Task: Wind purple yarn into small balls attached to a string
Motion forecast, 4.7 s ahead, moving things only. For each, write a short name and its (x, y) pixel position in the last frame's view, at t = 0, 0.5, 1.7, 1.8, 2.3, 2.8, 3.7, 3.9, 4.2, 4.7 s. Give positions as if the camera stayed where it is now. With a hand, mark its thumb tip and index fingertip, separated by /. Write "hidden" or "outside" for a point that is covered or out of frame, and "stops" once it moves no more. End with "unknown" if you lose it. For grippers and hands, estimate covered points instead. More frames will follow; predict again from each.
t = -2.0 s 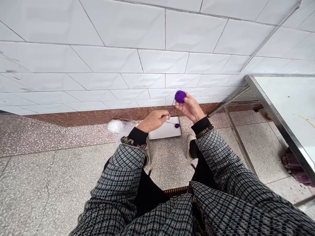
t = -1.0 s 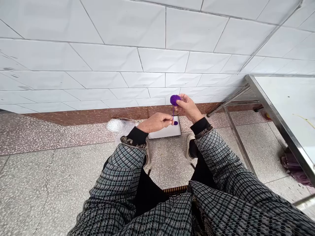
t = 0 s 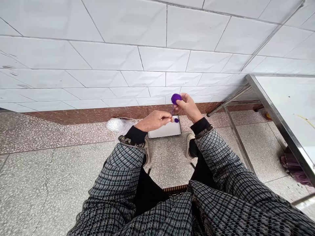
larger purple yarn ball: (176, 99) (169, 117) (176, 98) (176, 98) (168, 117) (176, 101) (173, 105) (168, 120) (171, 113) (174, 103)
smaller purple yarn ball: (176, 120) hidden (176, 118) (175, 118) (174, 121) (173, 124) (172, 133) (173, 133) (173, 134) (176, 129)
left hand: (170, 118)/(171, 122) (164, 110)/(164, 114) (169, 120)/(170, 124) (171, 123)/(171, 126) (163, 110)/(163, 113) (171, 121)/(170, 125) (170, 119)/(169, 122) (165, 113)/(165, 116) (165, 112)/(164, 116) (169, 120)/(169, 123)
right hand: (174, 102)/(177, 98) (172, 120)/(168, 112) (177, 100)/(176, 95) (175, 99)/(177, 96) (170, 118)/(167, 113) (173, 101)/(178, 99) (172, 106)/(175, 102) (170, 121)/(167, 115) (173, 115)/(169, 109) (173, 105)/(175, 100)

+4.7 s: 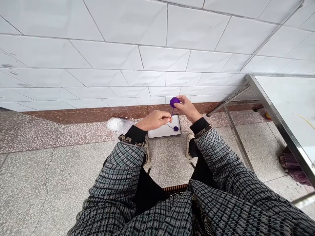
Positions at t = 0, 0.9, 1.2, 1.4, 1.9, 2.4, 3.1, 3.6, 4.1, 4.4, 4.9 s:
larger purple yarn ball: (174, 102) (172, 109) (170, 117) (177, 100) (169, 116) (180, 96) (177, 99) (174, 119) (178, 92) (174, 114) (179, 96)
smaller purple yarn ball: (176, 128) (174, 129) (175, 130) (177, 130) (178, 127) (176, 127) (183, 139) (183, 138) (185, 135) (186, 135) (180, 134)
left hand: (170, 119)/(170, 123) (168, 117)/(168, 120) (163, 110)/(163, 114) (166, 115)/(166, 119) (166, 113)/(166, 116) (168, 118)/(169, 122) (171, 115)/(169, 119) (172, 115)/(169, 119) (177, 112)/(174, 115) (170, 103)/(167, 108) (177, 108)/(175, 112)
right hand: (173, 105)/(175, 100) (171, 112)/(172, 106) (172, 119)/(168, 112) (178, 102)/(176, 97) (171, 119)/(169, 113) (179, 96)/(180, 94) (180, 99)/(179, 95) (176, 119)/(172, 113) (177, 95)/(180, 89) (177, 115)/(172, 109) (180, 96)/(178, 91)

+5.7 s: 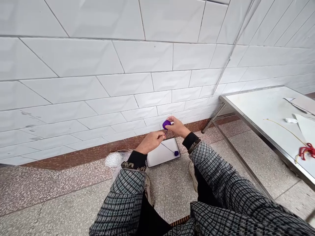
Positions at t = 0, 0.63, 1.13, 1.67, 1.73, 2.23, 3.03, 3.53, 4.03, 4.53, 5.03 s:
larger purple yarn ball: (166, 125) (165, 129) (165, 135) (168, 119) (168, 122) (167, 122) (164, 134) (168, 122) (169, 118) (165, 137) (168, 124)
smaller purple yarn ball: (176, 153) (174, 155) (169, 156) (162, 158) (161, 158) (160, 159) (162, 159) (160, 159) (156, 160) (151, 161) (152, 158)
left hand: (165, 136)/(164, 141) (161, 128)/(161, 131) (163, 132)/(162, 136) (167, 134)/(165, 139) (167, 135)/(165, 140) (161, 131)/(162, 134) (160, 129)/(160, 131) (168, 134)/(168, 137) (163, 130)/(164, 133) (161, 130)/(161, 132) (168, 135)/(167, 139)
right hand: (165, 127)/(166, 121) (166, 128)/(164, 124) (166, 136)/(164, 131) (167, 121)/(170, 117) (167, 124)/(170, 120) (168, 124)/(167, 119) (166, 136)/(162, 132) (167, 124)/(169, 120) (169, 119)/(169, 117) (168, 137)/(164, 133) (168, 126)/(169, 121)

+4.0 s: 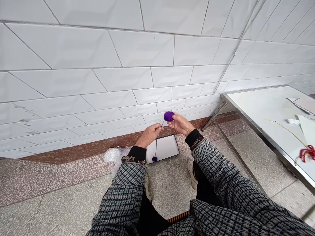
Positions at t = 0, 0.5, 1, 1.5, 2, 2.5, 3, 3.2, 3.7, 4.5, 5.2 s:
larger purple yarn ball: (169, 116) (164, 135) (167, 122) (169, 118) (165, 132) (168, 130) (169, 116) (169, 124) (168, 118) (168, 122) (168, 119)
smaller purple yarn ball: (155, 159) (149, 160) (151, 156) (149, 161) (154, 156) (158, 151) (151, 155) (150, 158) (154, 147) (158, 148) (170, 147)
left hand: (162, 128)/(163, 131) (160, 128)/(160, 130) (167, 133)/(166, 137) (161, 129)/(163, 131) (160, 128)/(160, 131) (164, 131)/(165, 134) (168, 134)/(168, 137) stops
right hand: (169, 117)/(169, 115) (167, 136)/(163, 131) (167, 124)/(169, 119) (169, 120)/(168, 116) (167, 134)/(164, 128) (168, 132)/(167, 127) (169, 117)/(170, 115) (168, 127)/(169, 122) (168, 119)/(169, 116) (167, 124)/(169, 120) (168, 120)/(170, 116)

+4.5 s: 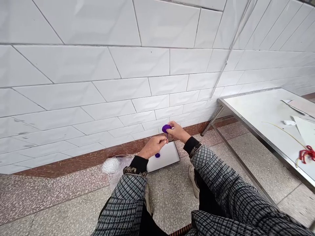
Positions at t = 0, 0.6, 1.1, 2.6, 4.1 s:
larger purple yarn ball: (166, 128) (167, 126) hidden (163, 140) (167, 130)
smaller purple yarn ball: (157, 155) (170, 154) (173, 156) (171, 160) (171, 158)
left hand: (167, 141)/(165, 145) (167, 140)/(166, 145) (162, 136)/(161, 140) (158, 136)/(157, 139) (165, 141)/(166, 144)

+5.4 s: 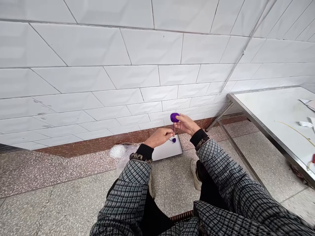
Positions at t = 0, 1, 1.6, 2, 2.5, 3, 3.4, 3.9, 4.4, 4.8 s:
larger purple yarn ball: (175, 117) (173, 124) (175, 115) (170, 132) (172, 119) (170, 134) (176, 120) (169, 133) (174, 117) (175, 118)
left hand: (172, 134)/(172, 138) (171, 132)/(170, 136) (170, 131)/(170, 135) (167, 128)/(166, 131) (168, 130)/(168, 134) (165, 127)/(164, 131) (173, 136)/(173, 139) (165, 126)/(164, 130) (169, 129)/(170, 132) (167, 128)/(168, 129)
right hand: (173, 118)/(174, 117) (172, 126)/(174, 121) (174, 116)/(175, 114) (171, 134)/(169, 130) (173, 121)/(172, 117) (172, 136)/(168, 131) (175, 120)/(177, 117) (171, 134)/(168, 129) (174, 117)/(174, 114) (174, 116)/(175, 115)

